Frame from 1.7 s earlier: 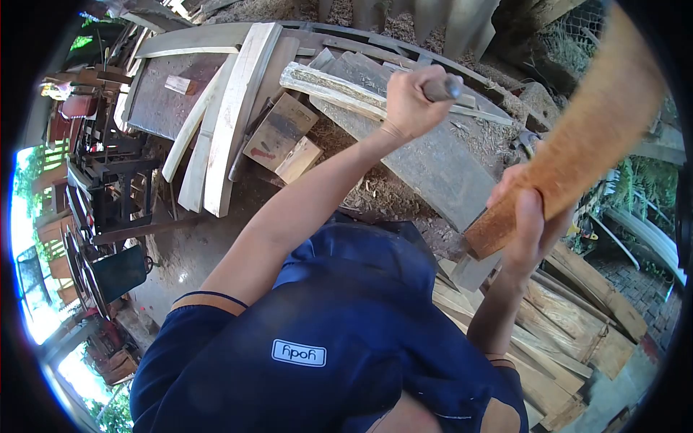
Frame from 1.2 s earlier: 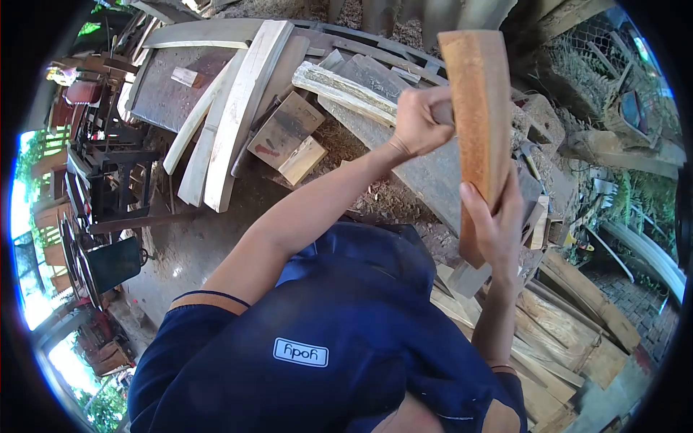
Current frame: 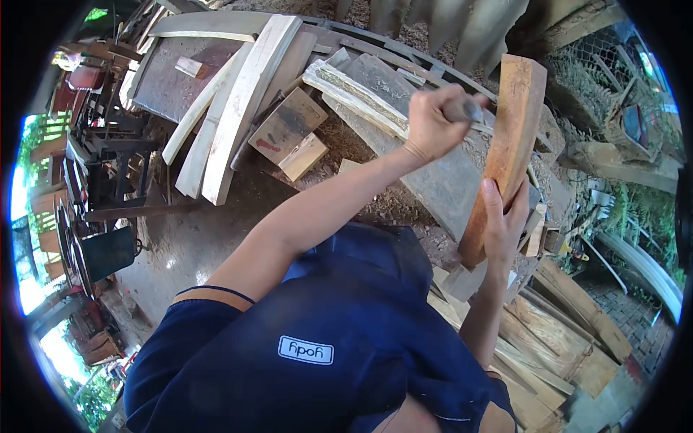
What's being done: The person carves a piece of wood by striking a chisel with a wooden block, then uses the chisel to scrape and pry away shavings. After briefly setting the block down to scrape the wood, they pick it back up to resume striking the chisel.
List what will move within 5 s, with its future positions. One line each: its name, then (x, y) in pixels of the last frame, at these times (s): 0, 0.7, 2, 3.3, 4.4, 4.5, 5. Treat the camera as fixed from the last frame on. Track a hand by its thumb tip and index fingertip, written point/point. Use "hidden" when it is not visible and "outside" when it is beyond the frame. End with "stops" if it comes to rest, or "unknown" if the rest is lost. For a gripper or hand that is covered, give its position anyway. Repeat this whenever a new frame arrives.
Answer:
chisel with dark wooden handle: (457, 110) (401, 43) (417, 43) (406, 33) (446, 63) (437, 61) (407, 31)
curved reddish-brown wooden block: (507, 157) (501, 166) (489, 125) (489, 135) (516, 89) (491, 87) (492, 138)
left hand: (489, 107)/(466, 117) (427, 41)/(415, 48) (439, 47)/(426, 44) (431, 37)/(409, 39) (474, 72)/(449, 55) (463, 61)/(449, 51) (434, 18)/(417, 46)
right hand: (491, 179)/(504, 166) (484, 188)/(499, 176) (475, 161)/(500, 144) (476, 164)/(494, 156) (515, 97)/(534, 69) (485, 117)/(516, 94) (484, 158)/(501, 152)

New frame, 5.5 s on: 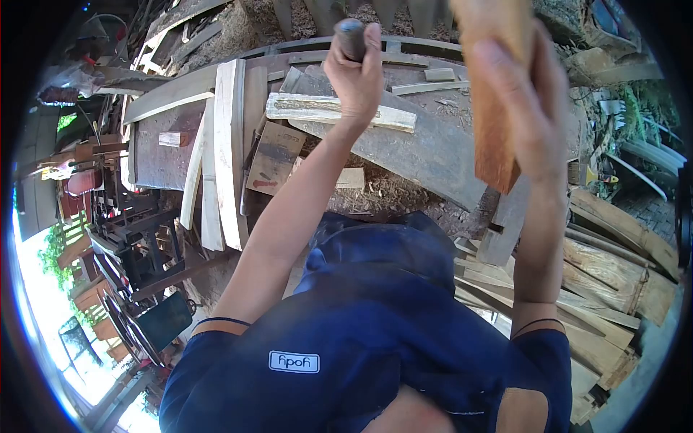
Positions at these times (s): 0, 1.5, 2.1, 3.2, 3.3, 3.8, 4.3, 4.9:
chisel with dark wooden handle: (351, 43) (384, 70) (421, 111) (408, 91) (409, 98) (298, 68) (355, 70) (427, 100)
curved reddish-brown wooden block: (495, 76) (483, 104) (453, 112) (467, 95) (445, 105) (461, 115) (470, 120) (549, 130)
left hand: (376, 28)/(371, 49) (408, 59)/(404, 67) (440, 111)/(431, 102) (424, 79)/(412, 87) (432, 90)/(421, 78) (320, 40)/(324, 69) (382, 53)/(372, 79) (440, 99)/(429, 96)
right hand: (483, 56)/(487, 17) (471, 140)/(489, 109) (462, 169)/(483, 128) (461, 159)/(481, 105) (453, 156)/(474, 118) (448, 164)/(475, 128) (457, 171)/(478, 141) (505, 172)/(523, 125)

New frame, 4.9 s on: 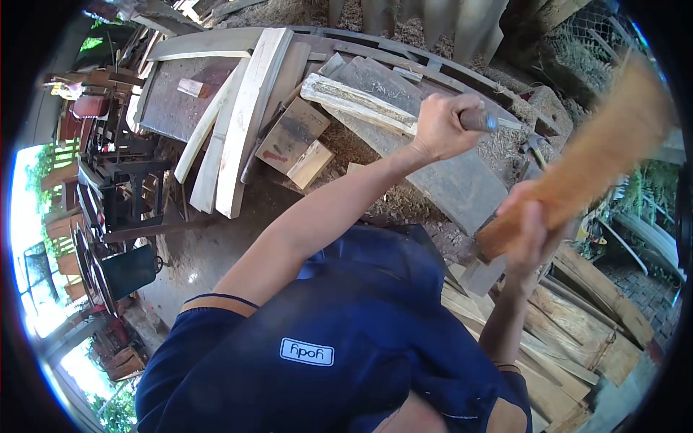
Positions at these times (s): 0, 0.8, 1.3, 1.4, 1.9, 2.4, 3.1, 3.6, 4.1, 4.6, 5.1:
chisel with dark wooden handle: (471, 120) (320, 48) (376, 109) (383, 96) (352, 43) (323, 44) (333, 48) (380, 82) (343, 61) (331, 55) (375, 59)
curved reddish-brown wooden block: (574, 173) (474, 168) (460, 165) (456, 170) (451, 171) (452, 172) (453, 166) (408, 63) (426, 66) (451, 84) (425, 34)
left hand: (483, 123)/(474, 118) (348, 35)/(346, 51) (378, 123)/(388, 102) (387, 114)/(394, 93) (374, 31)/(367, 38) (324, 32)/(340, 41) (343, 28)/(345, 42) (400, 58)/(395, 79) (366, 43)/(368, 60) (345, 29)/(350, 54) (402, 53)/(393, 58)
right hand: (531, 198)/(552, 164) (463, 197)/(486, 183) (452, 191)/(472, 178) (449, 188)/(469, 183) (443, 193)/(470, 184) (445, 193)/(470, 188) (447, 190)/(471, 184) (408, 81)/(441, 24) (425, 104)/(457, 77) (444, 111)/(470, 93) (417, 86)/(452, 48)

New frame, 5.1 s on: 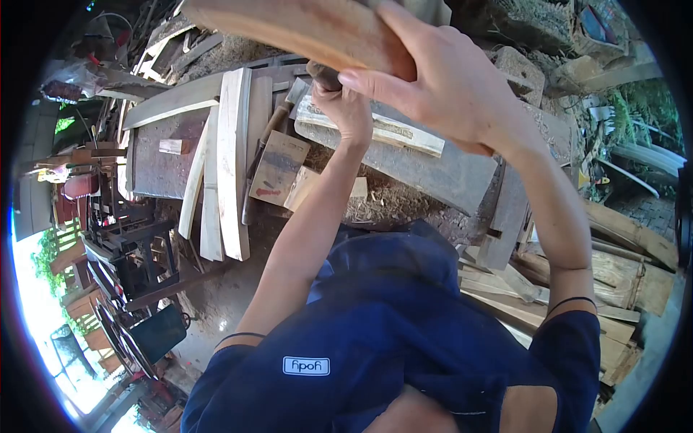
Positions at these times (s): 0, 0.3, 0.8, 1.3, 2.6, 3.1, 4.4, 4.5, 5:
chisel with dark wooden handle: (326, 78) (276, 97) (279, 98) (306, 78) (280, 92) (330, 86) (294, 88) (307, 81) (337, 75)
curved reddish-brown wooden block: (357, 43) (384, 87) (424, 111) (432, 47) (415, 94) (376, 63) (424, 101) (417, 94) (399, 41)
left hand: (349, 64)/(343, 72) (284, 73)/(292, 81) (279, 75)/(295, 89) (314, 52)/(330, 76) (283, 70)/(295, 86) (334, 62)/(335, 68) (300, 65)/(313, 87) (313, 57)/(326, 79) (354, 60)/(353, 67)
right hand: (364, 96)/(388, 47) (387, 113)/(410, 85) (421, 130)/(440, 117) outside (413, 115)/(437, 99) (380, 93)/(397, 46) (423, 123)/(446, 107) (417, 116)/(439, 96) (400, 89)/(417, 38)

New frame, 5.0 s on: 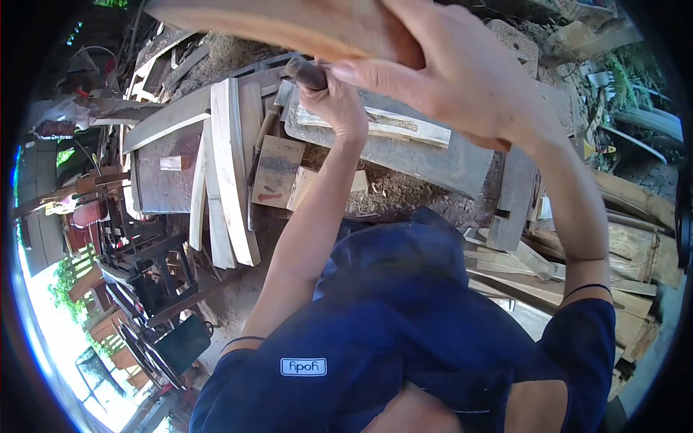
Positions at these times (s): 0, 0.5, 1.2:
chisel with dark wooden handle: (310, 76) (267, 98) (285, 83)
curved reddish-brown wooden block: (352, 32) (414, 107) (424, 104)
left hand: (323, 57)/(325, 65) (270, 72)/(286, 84) (286, 59)/(301, 76)
right hand: (359, 83)/(373, 24) (409, 128)/(429, 110) (418, 124)/(438, 111)

